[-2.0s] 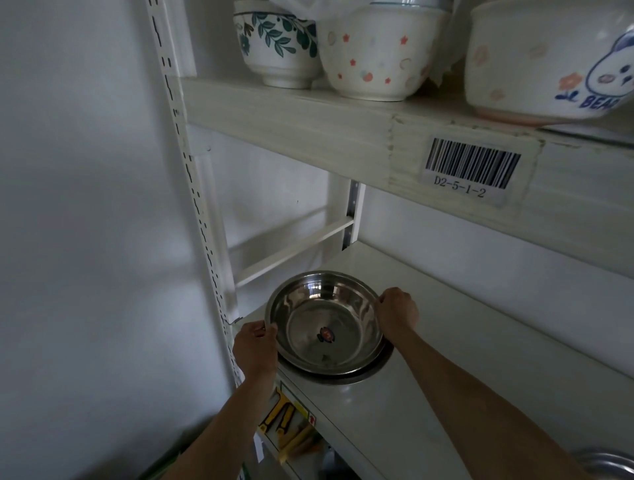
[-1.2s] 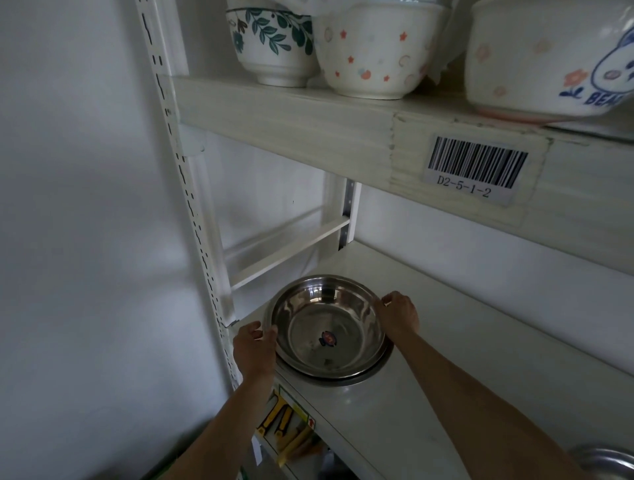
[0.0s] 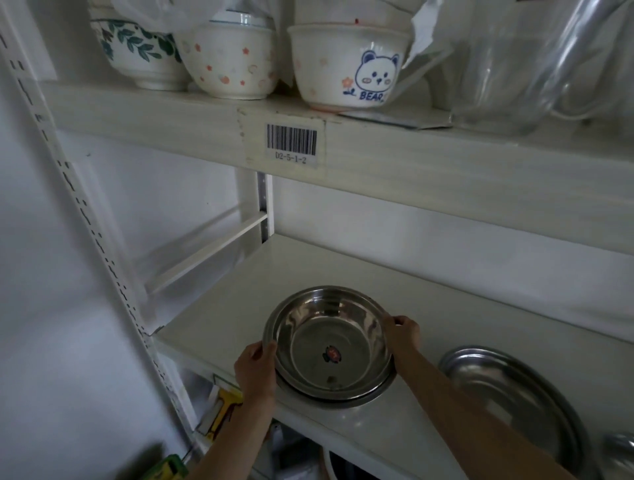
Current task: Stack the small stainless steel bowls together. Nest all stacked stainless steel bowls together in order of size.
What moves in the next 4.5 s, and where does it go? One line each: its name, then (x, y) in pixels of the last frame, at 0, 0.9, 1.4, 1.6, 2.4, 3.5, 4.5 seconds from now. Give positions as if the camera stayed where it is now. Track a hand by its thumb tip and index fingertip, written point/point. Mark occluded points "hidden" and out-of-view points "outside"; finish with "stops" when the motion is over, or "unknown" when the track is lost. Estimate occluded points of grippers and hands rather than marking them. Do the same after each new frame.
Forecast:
largest wide-rimmed steel basin: (330, 348) (355, 370) stops
large steel basin with red sticker: (332, 344) (356, 364) stops
medium steel bowl with white label: (515, 411) (515, 411) (515, 411) (515, 411) (512, 378) (354, 353) (352, 361)
left hand: (273, 342)/(277, 355) (313, 338)/(309, 328) (457, 414)/(450, 409) (473, 432)/(455, 429) (482, 405)/(477, 400) (306, 362)/(315, 371) (304, 354)/(274, 343)
right hand: (383, 312)/(380, 322) (414, 317)/(412, 324) (522, 327)/(521, 341) (545, 353)/(545, 364) (548, 339)/(543, 347) (400, 328)/(398, 328) (398, 322)/(411, 328)

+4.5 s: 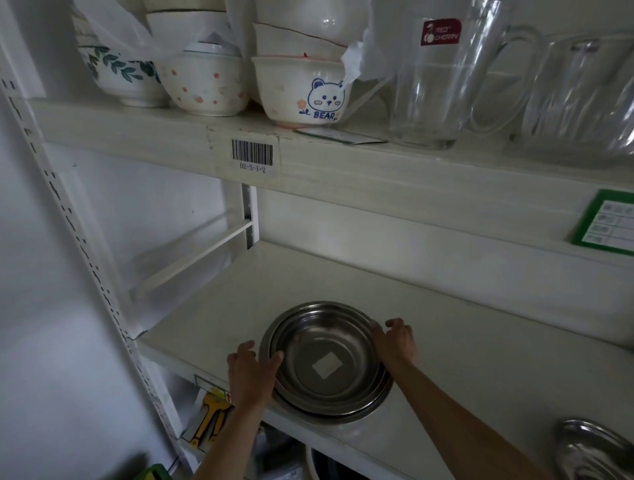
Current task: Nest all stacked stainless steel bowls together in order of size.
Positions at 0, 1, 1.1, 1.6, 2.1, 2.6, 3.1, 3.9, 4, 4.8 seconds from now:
largest wide-rimmed steel basin: (326, 365) (370, 377) (381, 379) (401, 384) stops
large steel basin with red sticker: (328, 361) (371, 373) (382, 375) (401, 381) stops
medium steel bowl with white label: (328, 358) (370, 373) (382, 375) (402, 381) stops
small steel bowl with red sticker: (596, 454) (596, 454) (596, 454) (596, 454) (596, 454) (596, 454) outside (599, 447) (583, 425) (428, 345)
smallest plain steel bowl: outside outside outside outside outside outside outside outside outside (548, 350)
left hand: (282, 352)/(254, 343) (321, 348)/(319, 361) (332, 349)/(330, 362) (352, 351)/(348, 365) (395, 331)/(386, 314) (525, 388)/(515, 379) (557, 458)/(521, 443) (553, 434)/(522, 423) (540, 417)/(512, 411) (406, 349)/(404, 340)
right hand: (372, 321)/(385, 327) (430, 360)/(426, 380) (442, 364)/(439, 385) (465, 375)/(460, 394) (486, 363)/(497, 367) outside outside outside outside (583, 381)/(569, 377)

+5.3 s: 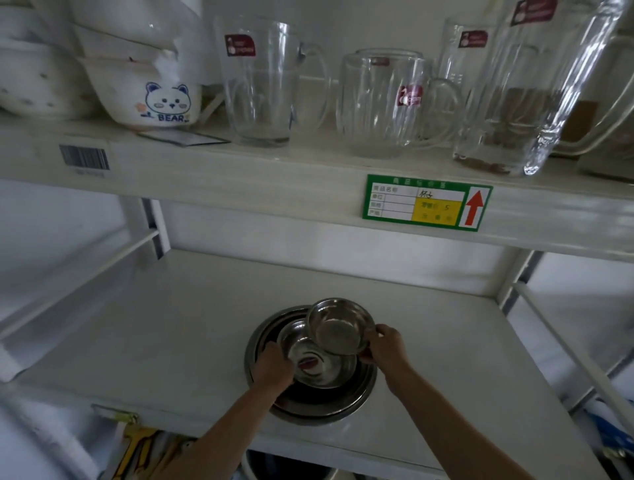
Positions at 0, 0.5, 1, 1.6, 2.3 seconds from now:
smallest plain steel bowl: (340, 327) (316, 351) (317, 354) stops
left hand: (293, 362)/(284, 360) (281, 353)/(273, 351) (275, 346)/(243, 322) (296, 348)/(248, 326) (294, 345)/(250, 326)
right hand: (367, 333)/(361, 334) (341, 343)/(340, 349) (341, 341)/(353, 332) (346, 348)/(365, 339) (345, 348)/(367, 337)

